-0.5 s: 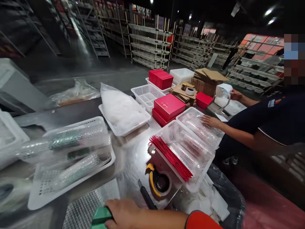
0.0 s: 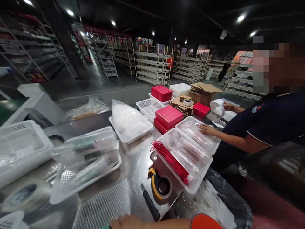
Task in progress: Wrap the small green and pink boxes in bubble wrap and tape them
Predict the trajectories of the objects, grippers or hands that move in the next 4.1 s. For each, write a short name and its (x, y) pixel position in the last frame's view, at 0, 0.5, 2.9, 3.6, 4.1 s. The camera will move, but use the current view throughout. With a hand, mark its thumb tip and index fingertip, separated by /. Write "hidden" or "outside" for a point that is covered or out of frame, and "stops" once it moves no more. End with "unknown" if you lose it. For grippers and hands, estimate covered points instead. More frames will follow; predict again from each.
small green box: (104, 224) outside outside outside outside
bubble wrap sheet: (105, 207) (105, 207) outside outside outside

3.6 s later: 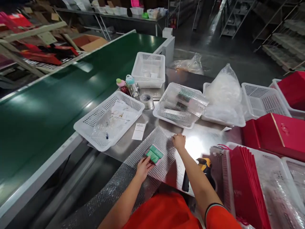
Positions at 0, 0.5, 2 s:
bubble wrap sheet: (149, 162) (139, 165) (148, 159)
right hand: (173, 137)/(174, 138) (155, 160)/(154, 161) (153, 163)/(158, 153)

